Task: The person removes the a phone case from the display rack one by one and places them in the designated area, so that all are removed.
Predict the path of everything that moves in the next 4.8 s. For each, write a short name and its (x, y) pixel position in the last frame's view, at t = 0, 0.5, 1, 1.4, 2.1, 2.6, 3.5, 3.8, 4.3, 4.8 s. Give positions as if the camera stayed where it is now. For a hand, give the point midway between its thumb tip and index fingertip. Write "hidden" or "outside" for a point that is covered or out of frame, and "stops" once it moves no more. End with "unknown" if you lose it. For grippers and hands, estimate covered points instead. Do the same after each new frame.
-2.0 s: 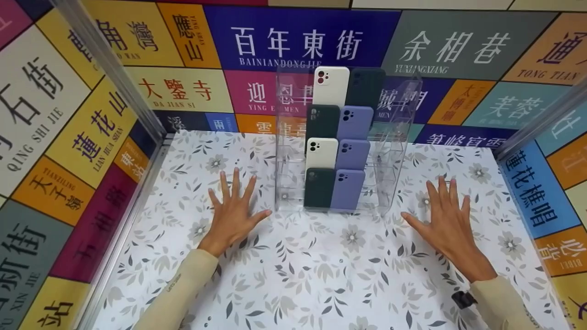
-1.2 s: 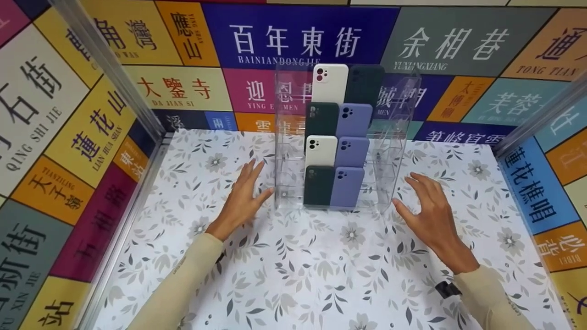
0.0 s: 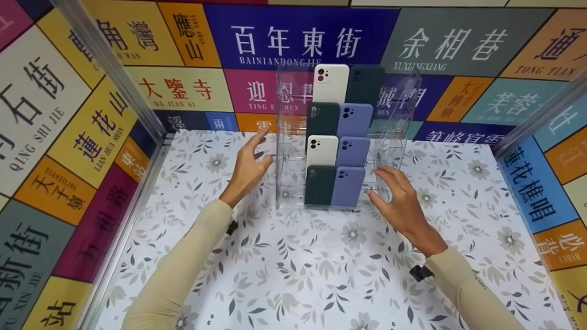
purple phone case: (348, 187) (348, 187) (348, 187) (347, 187) (352, 188) (334, 205) (295, 225) (288, 230) (280, 239) (280, 240)
left hand: (277, 136) (286, 125) stops
right hand: (376, 177) (369, 174) (364, 172) (365, 171) (369, 175) (350, 190) (312, 204) (305, 206) (296, 212) (294, 214)

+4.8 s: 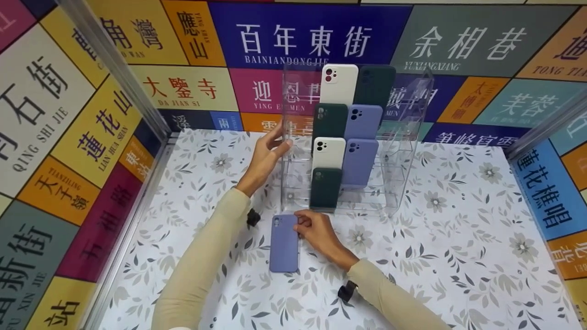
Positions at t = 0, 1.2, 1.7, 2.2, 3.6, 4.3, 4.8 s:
right hand: (299, 216) (304, 215) (324, 208) (338, 198) (345, 172) (344, 173) (354, 171)

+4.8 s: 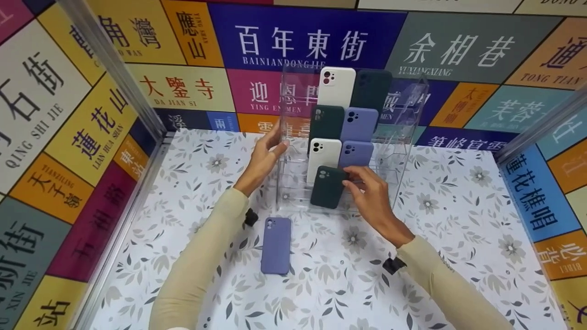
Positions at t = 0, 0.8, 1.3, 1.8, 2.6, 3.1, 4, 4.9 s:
dark green phone case: (328, 187) (326, 213) (321, 227) (312, 238) (305, 247) (303, 247) (296, 247) (296, 247)
right hand: (349, 172) (344, 197) (338, 207) (331, 213) (322, 219) (319, 219) (319, 217) (353, 205)

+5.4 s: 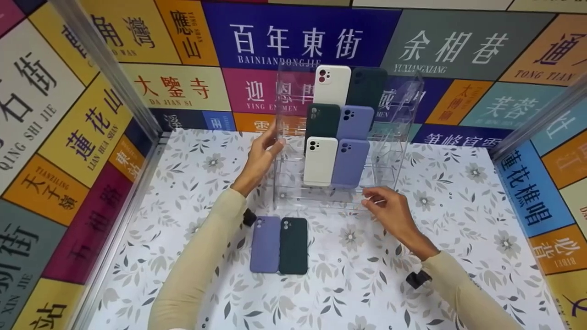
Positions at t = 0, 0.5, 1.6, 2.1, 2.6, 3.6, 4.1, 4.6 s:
purple phone case: (350, 162) (350, 162) (350, 162) (350, 162) (351, 164) (353, 183) (345, 210) (339, 225)
right hand: (368, 192) (375, 176) (373, 148) (371, 144) (371, 147) (373, 165) (362, 190) (357, 203)

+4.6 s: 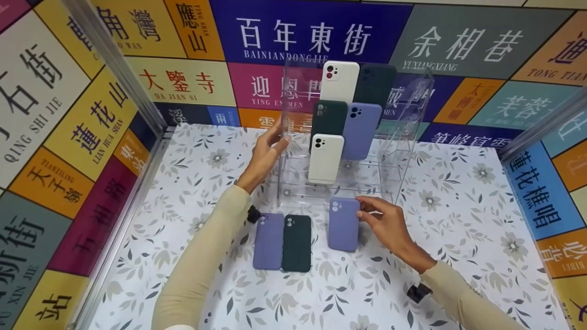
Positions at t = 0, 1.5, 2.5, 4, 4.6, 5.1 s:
purple phone case: (343, 224) (326, 245) stops
right hand: (362, 202) (343, 218) (341, 219) (374, 188) (375, 176) (371, 163)

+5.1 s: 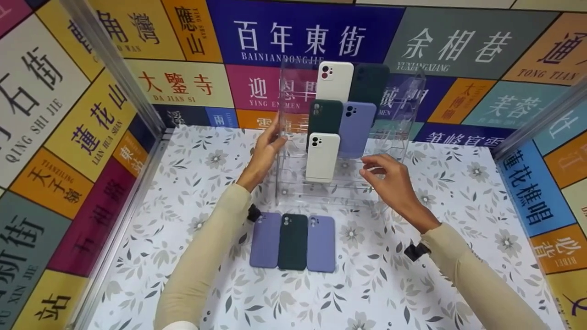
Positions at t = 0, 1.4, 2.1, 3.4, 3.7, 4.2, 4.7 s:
white phone case: (322, 156) (322, 156) (323, 157) (352, 177) (355, 184) (357, 209) (358, 229)
right hand: (366, 162) (342, 137) (342, 139) (374, 161) (377, 169) (380, 191) (377, 206)

